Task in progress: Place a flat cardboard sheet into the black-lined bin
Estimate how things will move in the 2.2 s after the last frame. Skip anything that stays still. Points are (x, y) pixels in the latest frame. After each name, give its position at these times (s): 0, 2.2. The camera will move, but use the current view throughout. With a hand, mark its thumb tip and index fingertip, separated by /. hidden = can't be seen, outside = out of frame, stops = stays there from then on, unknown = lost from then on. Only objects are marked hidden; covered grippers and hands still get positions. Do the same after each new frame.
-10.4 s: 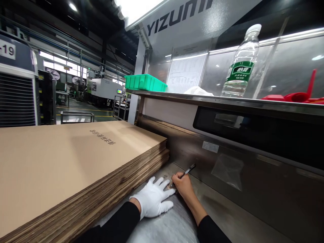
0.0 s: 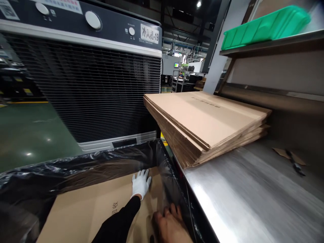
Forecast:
flat printed cardboard sheet: (104, 213) outside
left hand: (151, 177)/(149, 170) outside/(155, 232)
right hand: (159, 225)/(156, 214) (164, 238)/(162, 224)

